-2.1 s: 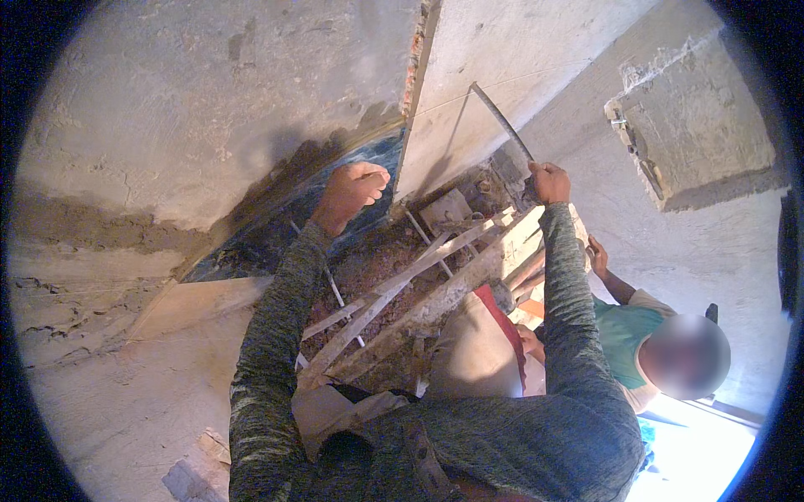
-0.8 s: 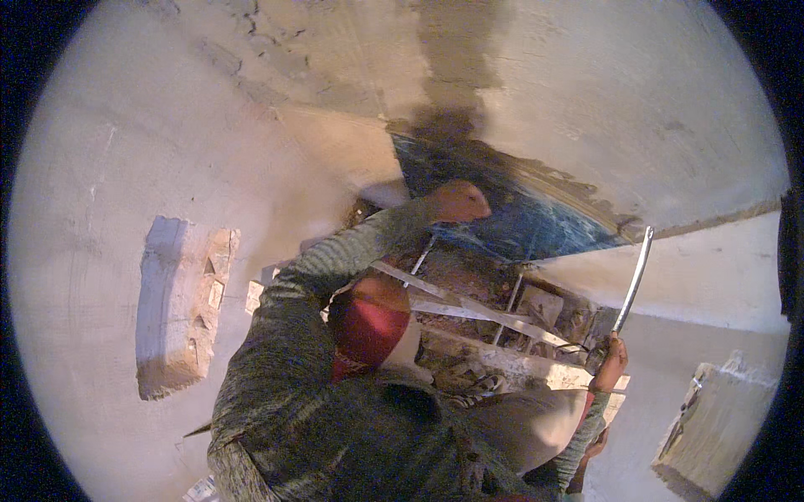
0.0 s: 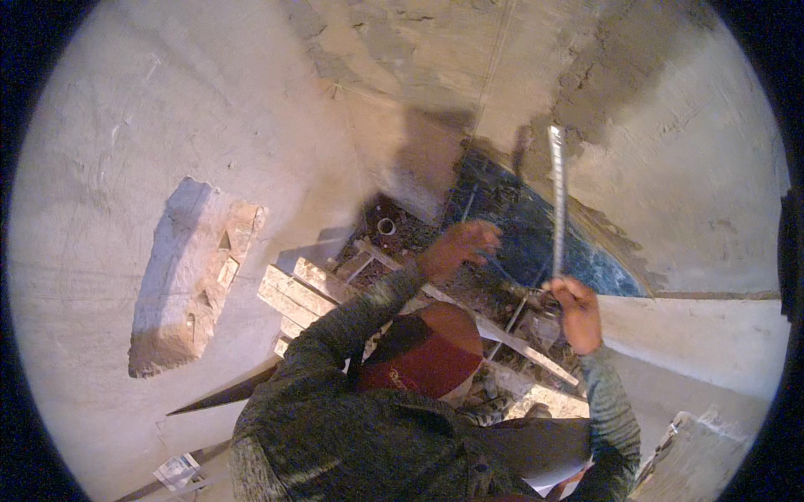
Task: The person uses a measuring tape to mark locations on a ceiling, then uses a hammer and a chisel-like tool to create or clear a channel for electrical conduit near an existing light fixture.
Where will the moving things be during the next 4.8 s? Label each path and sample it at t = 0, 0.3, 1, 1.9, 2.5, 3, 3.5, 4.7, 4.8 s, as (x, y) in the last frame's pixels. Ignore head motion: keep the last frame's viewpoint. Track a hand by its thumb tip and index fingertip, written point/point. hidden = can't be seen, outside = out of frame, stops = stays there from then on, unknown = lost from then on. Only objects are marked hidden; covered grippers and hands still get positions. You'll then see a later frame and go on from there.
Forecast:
tape measure with wrist strap: (553, 307) (472, 263) (380, 216) (303, 178) (302, 178) (305, 179) (320, 216) (548, 283) (562, 283)
left hand: (485, 235)/(495, 234) (476, 242)/(491, 240) (387, 219)/(386, 215) (311, 171)/(306, 168) (308, 174)/(305, 171) (311, 175)/(306, 174) (321, 192)/(326, 198) (568, 255)/(563, 252) (576, 264)/(571, 260)
right hand: (553, 286)/(549, 292) (481, 242)/(482, 242) (448, 256)/(462, 249) (566, 300)/(566, 295) (564, 294)/(563, 293) (564, 294)/(563, 294) (552, 294)/(552, 292) (554, 273)/(548, 257) (572, 280)/(566, 265)

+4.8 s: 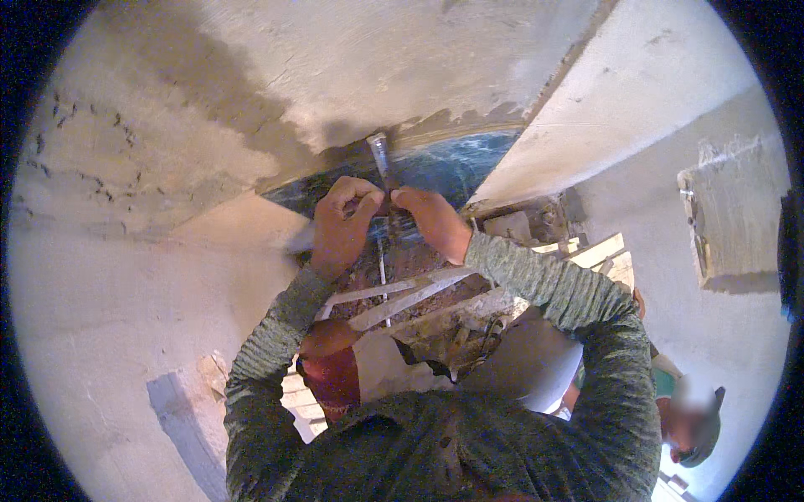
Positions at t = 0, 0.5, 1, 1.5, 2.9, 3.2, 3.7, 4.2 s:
tape measure with wrist strap: (394, 216) (500, 330) (514, 334) (521, 334) (518, 332) (512, 329) (501, 276) hidden
left hand: (377, 197)/(374, 197) (499, 158)/(494, 149) (510, 138)/(508, 128) (514, 138)/(504, 118) (523, 131)/(518, 128) (528, 132)/(523, 133) unknown
right hand: (397, 207)/(385, 199) (521, 303)/(496, 300) (519, 310)/(494, 313) (528, 309)/(492, 317) (537, 298)/(503, 311) (534, 296)/(502, 298) (484, 244)/(461, 255) (734, 178)/(699, 207)

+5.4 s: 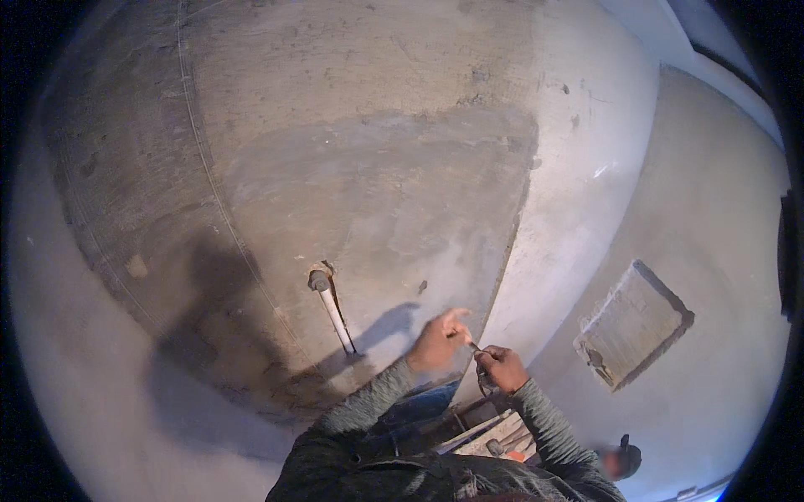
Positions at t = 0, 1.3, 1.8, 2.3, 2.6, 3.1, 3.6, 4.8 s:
tape measure with wrist strap: (485, 368) (694, 39) (685, 34) (687, 36) (686, 34) (696, 35) (674, 34) hidden
left hand: (467, 335)/(470, 314) (395, 183)/(391, 168) (396, 183)/(391, 172) (395, 185)/(393, 174) (396, 186)/(395, 173) (409, 191)/(407, 179) (337, 163)/(329, 149) (69, 89)/(64, 84)
right hand: (481, 356)/(484, 364) (677, 21)/(673, 17) (668, 17)/(655, 7) (667, 16)/(666, 18) (674, 23)/(666, 12) (682, 26)/(680, 22) (664, 21)/(661, 13) unknown

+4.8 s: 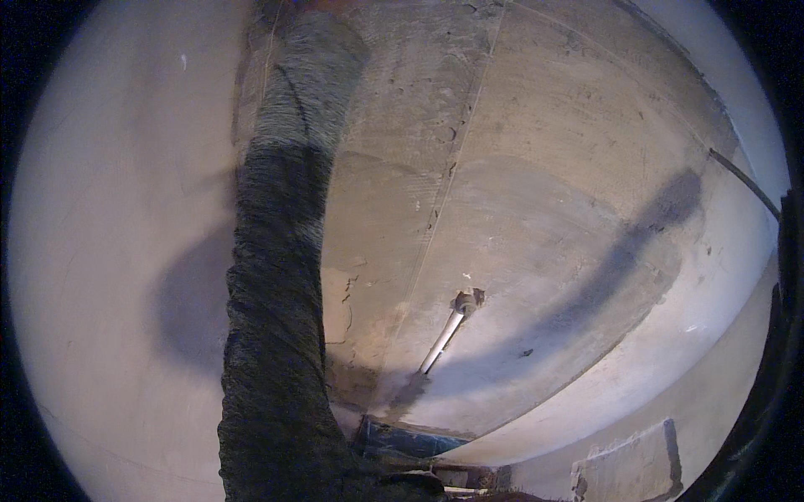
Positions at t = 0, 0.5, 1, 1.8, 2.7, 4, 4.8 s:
tape measure with wrist strap: hidden hidden (757, 176) (690, 161) (658, 117) (651, 105) (650, 103)

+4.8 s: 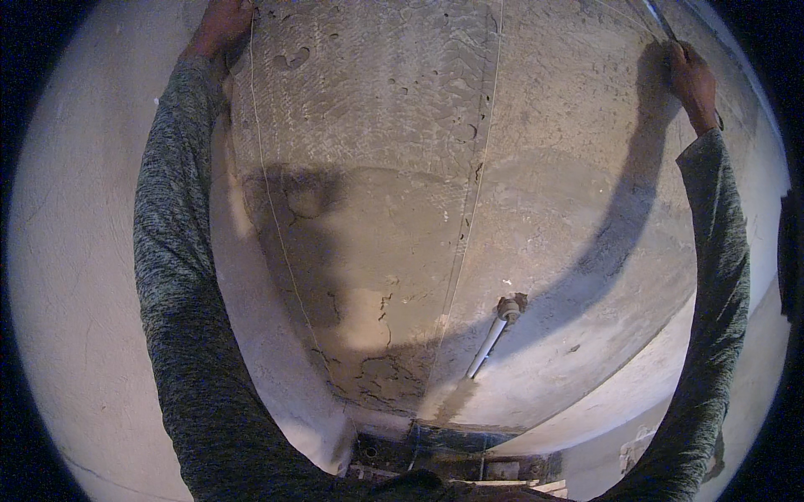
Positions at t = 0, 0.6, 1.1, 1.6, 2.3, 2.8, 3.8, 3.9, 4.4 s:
tape measure with wrist strap: (675, 68) (673, 63) (672, 64) (703, 146) (676, 191) (679, 187) (674, 185) (676, 186) (675, 191)
left hand: (252, 1)/outside (239, 2)/outside (237, 3)/outside (236, 6)/outside (229, 10)/outside (233, 9)/outside (231, 22)/(228, 16) (234, 23)/(232, 18) (234, 18)/(234, 9)
right hand: (671, 43)/(674, 40) (669, 42)/(669, 42) (668, 44)/(671, 37) (717, 126)/(714, 112) (690, 176)/(682, 166) (688, 177)/(683, 165) (684, 178)/(678, 162) (684, 178)/(680, 163) (683, 179)/(680, 169)

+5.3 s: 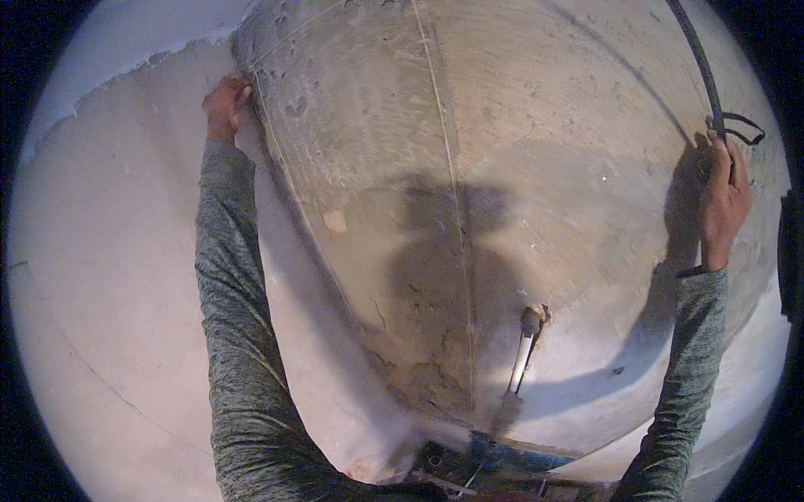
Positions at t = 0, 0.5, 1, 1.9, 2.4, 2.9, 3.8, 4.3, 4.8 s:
tape measure with wrist strap: (712, 161) (707, 161) (505, 355) (229, 258) (138, 28) (153, 3) (152, 9) (138, 25) (143, 9)
left hand: (241, 86)/(239, 75) (319, 128)/(317, 113) (504, 322)/(478, 291) (277, 220)/(229, 205) outside outside outside (175, 1)/outside outside
right hand: (717, 143)/(711, 133) (708, 144)/(696, 139) (520, 319)/(510, 318) (627, 273)/(618, 262) (700, 211)/(704, 201) (710, 216)/(714, 207) stops

